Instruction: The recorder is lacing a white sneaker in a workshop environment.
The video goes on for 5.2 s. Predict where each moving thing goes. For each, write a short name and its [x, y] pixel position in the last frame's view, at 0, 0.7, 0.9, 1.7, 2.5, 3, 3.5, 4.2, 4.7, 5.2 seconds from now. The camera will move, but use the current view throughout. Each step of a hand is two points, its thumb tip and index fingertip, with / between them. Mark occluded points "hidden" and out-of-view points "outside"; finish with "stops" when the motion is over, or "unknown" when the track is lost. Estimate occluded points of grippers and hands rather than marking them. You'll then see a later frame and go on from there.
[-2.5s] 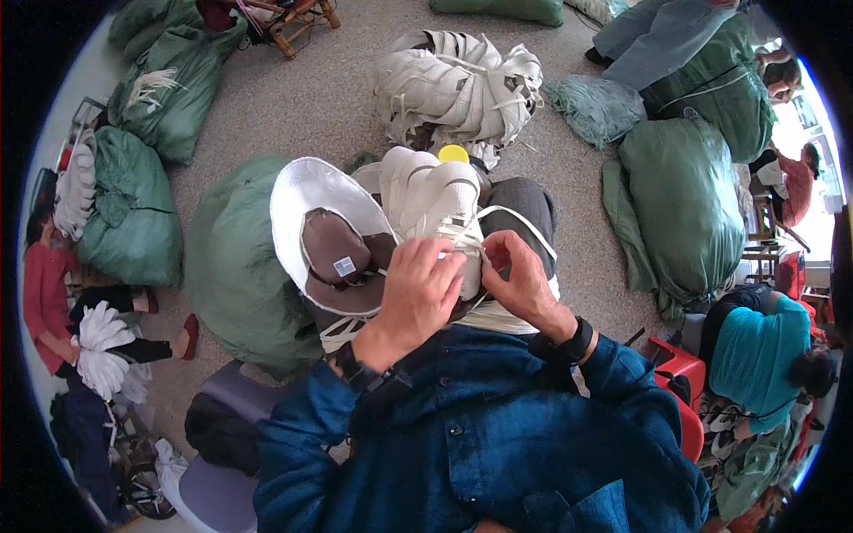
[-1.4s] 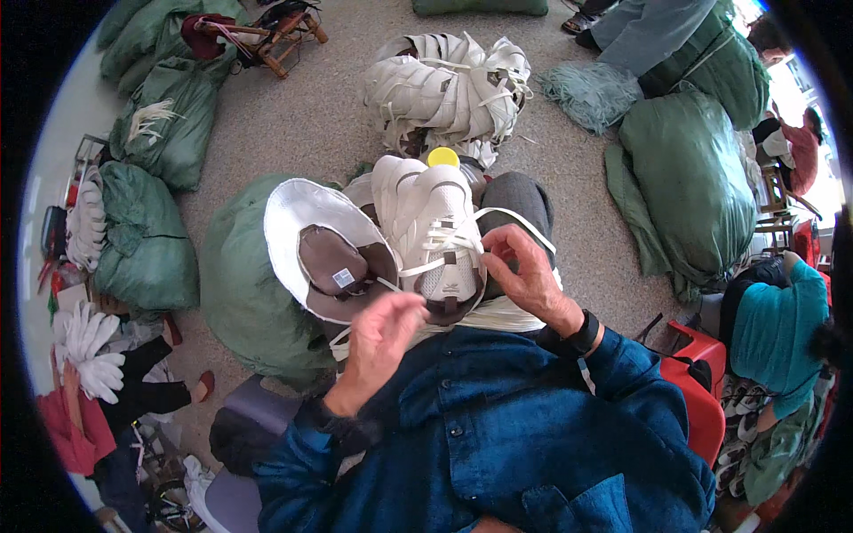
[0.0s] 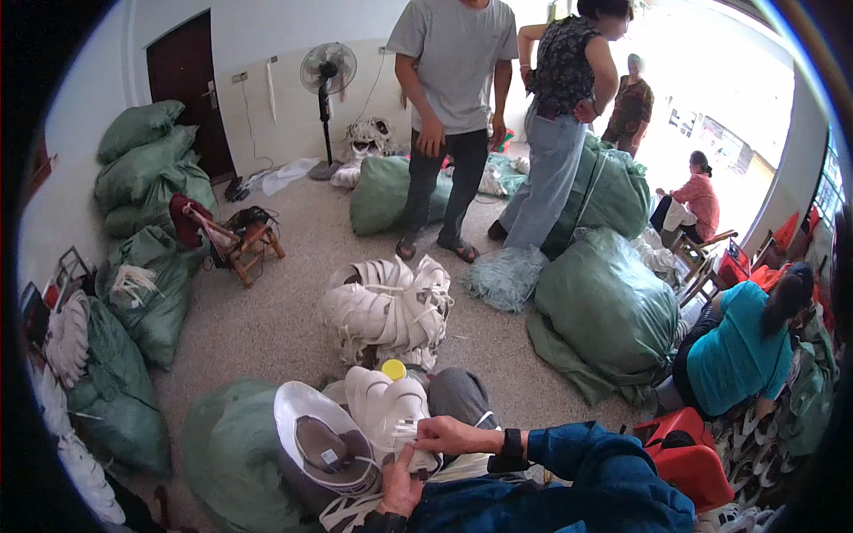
flat white shoelace: [407, 430] [407, 431] [359, 459] [403, 439] [405, 422] [396, 436] [392, 436] [395, 435] [396, 441] [395, 431]
right hand: [416, 445]/[423, 441] [409, 451]/[419, 462] [335, 434]/[337, 449] [430, 451]/[435, 450] [417, 404]/[421, 408] [418, 435]/[419, 432] [417, 440]/[418, 435] [419, 435]/[420, 430] [426, 443]/[427, 439] [426, 440]/[429, 434]

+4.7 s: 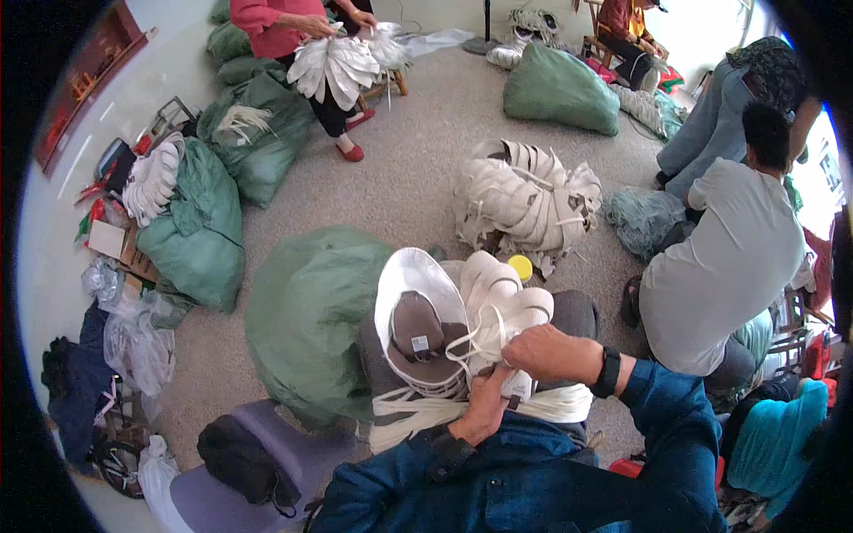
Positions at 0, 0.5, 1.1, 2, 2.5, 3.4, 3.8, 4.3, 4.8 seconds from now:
flat white shoelace: [493, 346] [499, 337] [514, 352] [516, 347] [516, 340] [515, 347] [515, 347] [524, 341] [515, 345]
left hand: [511, 367]/[512, 356] [510, 358]/[514, 350] [502, 364]/[511, 353] [494, 356]/[504, 343] [500, 354]/[508, 343] [485, 350]/[494, 342] [465, 348]/[470, 345] [332, 262]/[338, 261] [392, 291]/[392, 287]
right hand: [522, 362]/[525, 357] [527, 360]/[534, 354] [614, 362]/[618, 366] [554, 379]/[554, 391] [533, 365]/[535, 363] [539, 364]/[537, 381] [552, 366]/[542, 379] [692, 339]/[688, 351] [663, 348]/[660, 336]

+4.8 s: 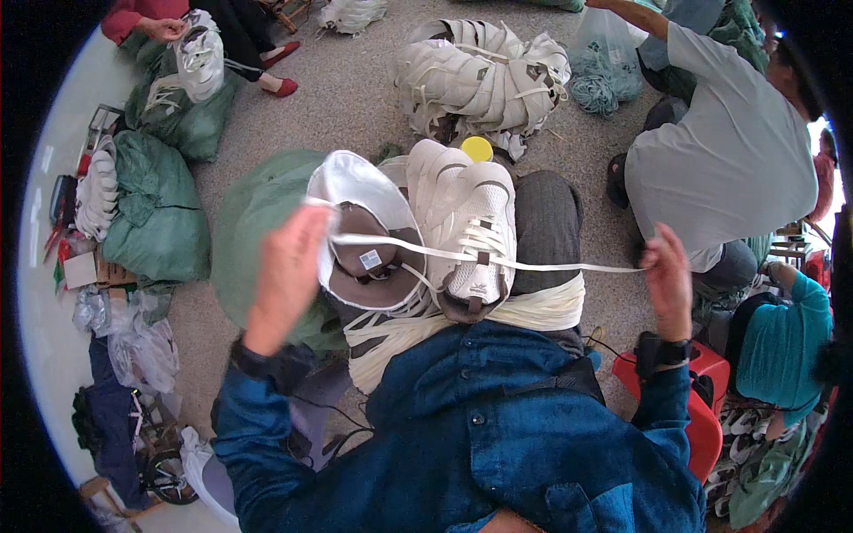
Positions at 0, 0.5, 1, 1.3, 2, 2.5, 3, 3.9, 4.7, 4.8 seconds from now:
left hand: [318, 218]/[321, 212] [429, 264]/[433, 264] [442, 255]/[442, 249] [444, 257]/[439, 253] [496, 288]/[495, 270] [490, 277]/[498, 261] [485, 274]/[493, 260] [437, 324]/[436, 320] [414, 328]/[411, 338] [401, 345]/[396, 355]
right hand: [663, 243]/[658, 227] [502, 284]/[496, 281] [492, 288]/[491, 283] [531, 276]/[528, 272] [518, 269]/[518, 263] [510, 274]/[513, 266] [503, 271]/[512, 261] [525, 260]/[528, 245] [507, 281]/[525, 276] [508, 281]/[527, 276]

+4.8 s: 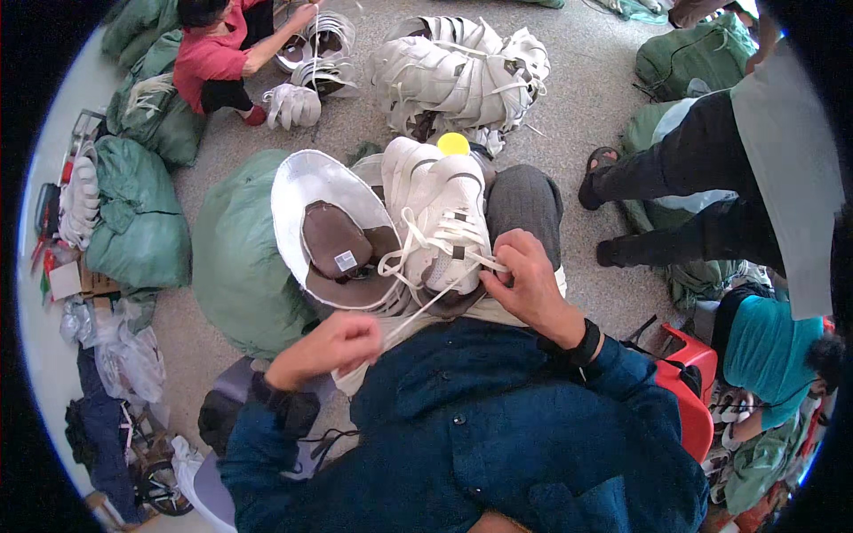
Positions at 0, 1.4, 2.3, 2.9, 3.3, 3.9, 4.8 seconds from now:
left hand: [379, 345]/[375, 355] [430, 267]/[422, 260] [443, 265]/[430, 261] [461, 275]/[463, 266] [348, 256]/[359, 248] [480, 282]/[467, 282] [477, 282]/[464, 280]
right hand: [486, 276]/[505, 271] [583, 282]/[590, 284] [538, 310]/[547, 313] [490, 373]/[487, 371] [559, 331]/[550, 332] [676, 258]/[662, 268] [484, 275]/[491, 275]

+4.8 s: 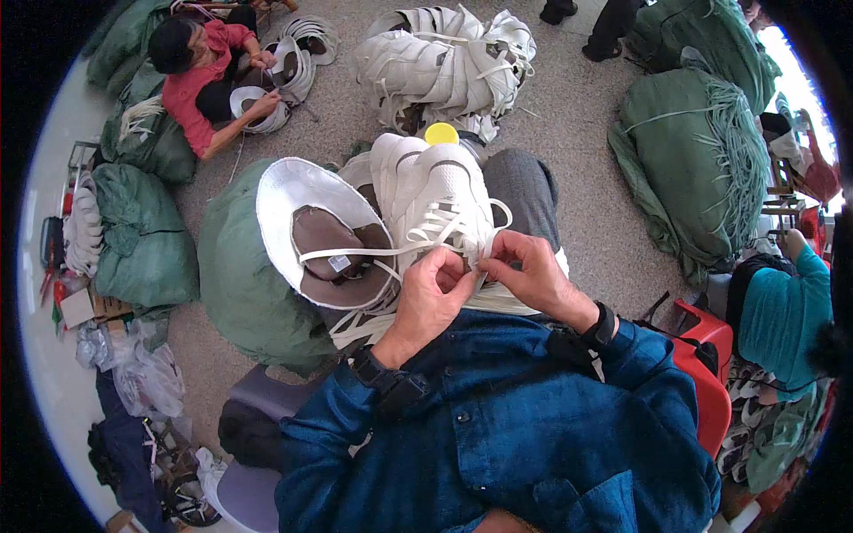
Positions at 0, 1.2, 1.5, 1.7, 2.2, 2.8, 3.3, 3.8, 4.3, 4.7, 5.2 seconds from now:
left hand: [475, 274]/[462, 272] [394, 310]/[388, 310] [435, 296]/[434, 292] [466, 304]/[466, 303] [455, 314]/[454, 310] [443, 301]/[442, 298] [419, 304]/[416, 291] [429, 266]/[436, 247] [407, 272]/[411, 259] [418, 250]/[415, 250] [420, 257]/[420, 251]
right hand: [483, 265]/[490, 265] [496, 299]/[506, 288] [501, 266]/[498, 260] [505, 239]/[505, 234] [505, 232]/[503, 227] [499, 284]/[517, 273] [480, 276]/[495, 263] [467, 253]/[459, 233] [534, 199]/[519, 209] [533, 202]/[523, 213] [518, 192]/[508, 204]

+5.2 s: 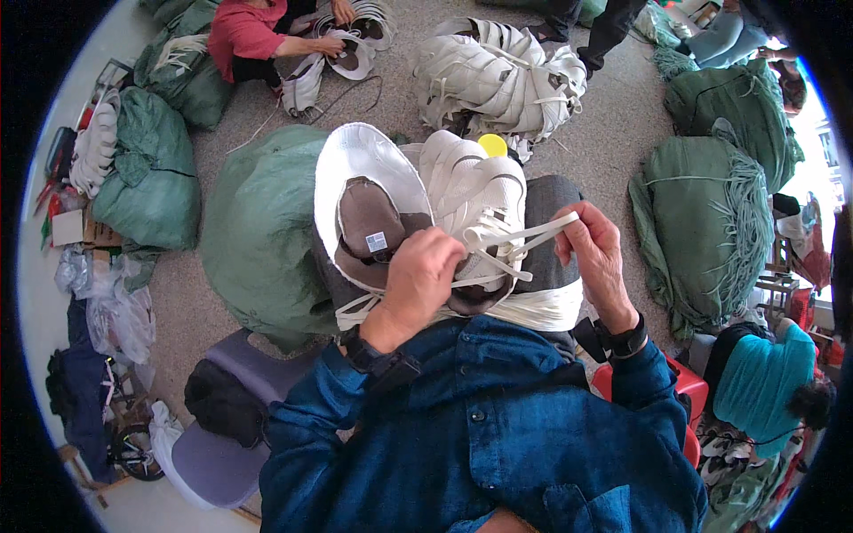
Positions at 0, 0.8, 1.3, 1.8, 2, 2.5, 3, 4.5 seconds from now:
white sneaker upper: [490, 231] [491, 227] [493, 230] [491, 233] [489, 232] [485, 231] [473, 215] [393, 196]
flat white shoelace: [493, 243] [483, 236] [486, 256] [486, 250] [483, 250] [476, 248] [450, 232] [452, 241]
left hand: [457, 254]/[458, 249] [456, 259]/[452, 251] [458, 250]/[452, 247] [458, 267]/[451, 244] [454, 261]/[449, 249] [448, 263]/[447, 249] [416, 240]/[415, 227] [447, 259]/[440, 247]
right hand: [566, 215]/[553, 224] [480, 279]/[492, 273] [545, 309]/[549, 307] [521, 289]/[522, 264] [516, 288]/[520, 264] [499, 286]/[509, 243] [506, 256]/[507, 234] [500, 229]/[491, 215]

